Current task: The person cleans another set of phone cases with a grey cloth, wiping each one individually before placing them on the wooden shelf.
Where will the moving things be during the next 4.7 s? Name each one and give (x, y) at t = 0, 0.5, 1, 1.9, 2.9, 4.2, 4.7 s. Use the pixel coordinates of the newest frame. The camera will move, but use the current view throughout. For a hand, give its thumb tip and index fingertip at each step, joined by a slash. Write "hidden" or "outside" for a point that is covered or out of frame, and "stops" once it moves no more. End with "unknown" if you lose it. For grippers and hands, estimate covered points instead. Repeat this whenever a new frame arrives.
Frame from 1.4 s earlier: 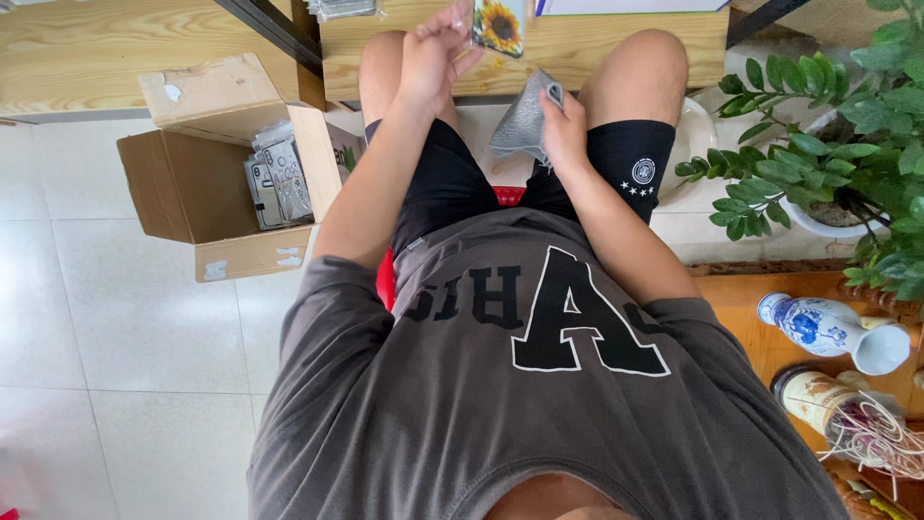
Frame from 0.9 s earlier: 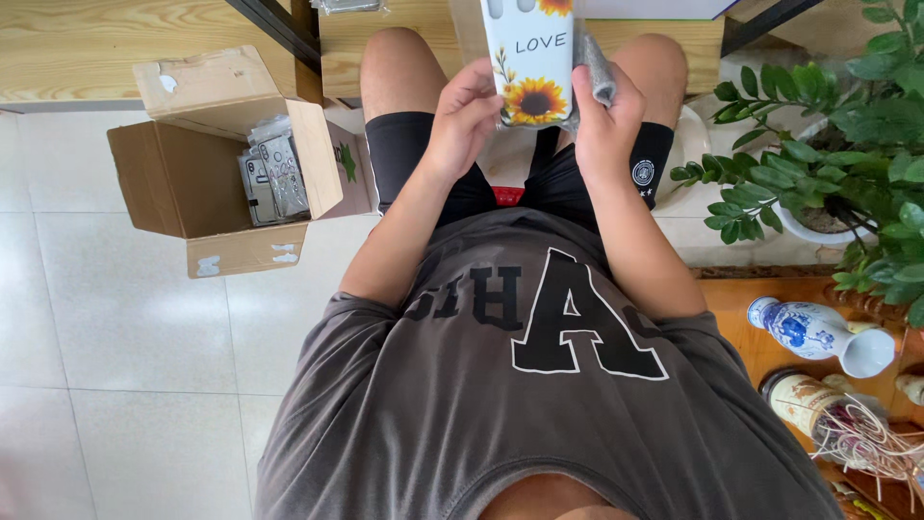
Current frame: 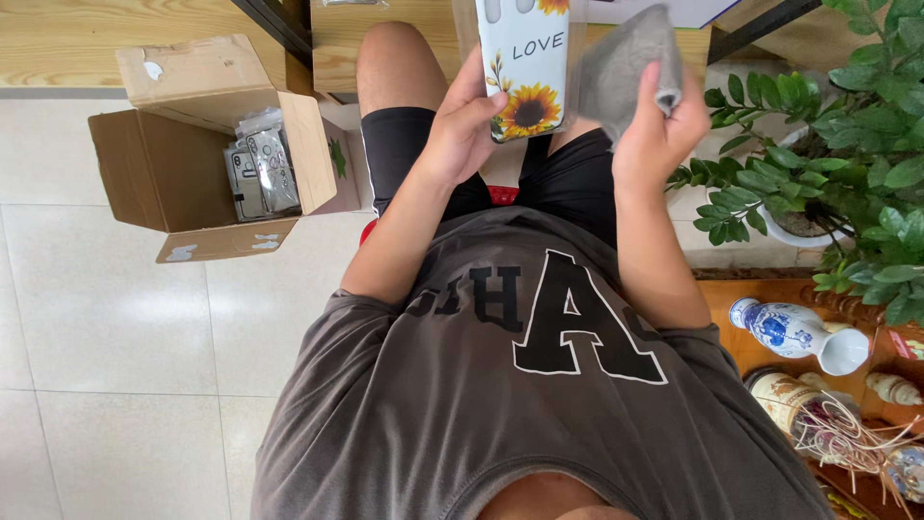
sunflower phone case in clear plastic bag: (525, 61) (511, 157) (476, 32) (502, 79) (507, 68) (495, 70) (490, 91)
grey cleaning cloth: (624, 72) (525, 76) (515, 72) (589, 103) (507, 143) (613, 66) (521, 76)
left hand: (509, 103)/(514, 38) (499, 132)/(521, 60) (464, 113)/(520, 84) (475, 68)/(474, 3) (473, 85)/(484, 8) (469, 72)/(462, 11) (481, 89)/(478, 22)
right hand: (655, 72)/(640, 97) (507, 133)/(511, 67) (473, 133)/(465, 73) (631, 97)/(612, 85) (485, 195)/(459, 155) (651, 61)/(655, 25) (537, 93)/(527, 48)

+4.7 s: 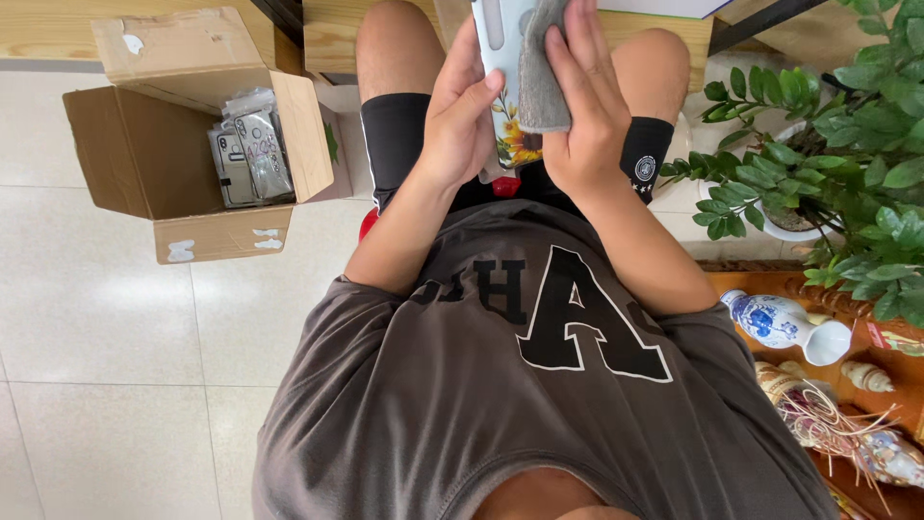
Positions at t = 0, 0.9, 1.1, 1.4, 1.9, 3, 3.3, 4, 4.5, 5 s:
sunflower phone case in clear plastic bag: (507, 84) (491, 37) (511, 34) (508, 35) (487, 26) (527, 111) (549, 121) (538, 148) (544, 136) (542, 153)
grey cleaning cloth: (543, 69) (571, 118) (590, 103) (558, 115) (570, 121) (567, 92) (631, 61) (569, 70) (596, 82) (568, 70)
left hand: (499, 81)/(497, 9) (477, 64)/(453, 12) (497, 76)/(477, 46) (500, 76)/(480, 40) (477, 53)/(455, 15) (542, 126)/(556, 127) (547, 122)/(568, 57) (544, 130)/(549, 76) (557, 104)/(570, 65) (555, 126)/(562, 79)
right hand: (559, 88)/(551, 41) (595, 118)/(595, 129) (610, 94)/(604, 68) (571, 111)/(559, 98) (604, 126)/(602, 105) (574, 106)/(544, 62) (642, 72)/(635, 43) (578, 94)/(562, 36) (600, 102)/(599, 48) (580, 84)/(562, 35)

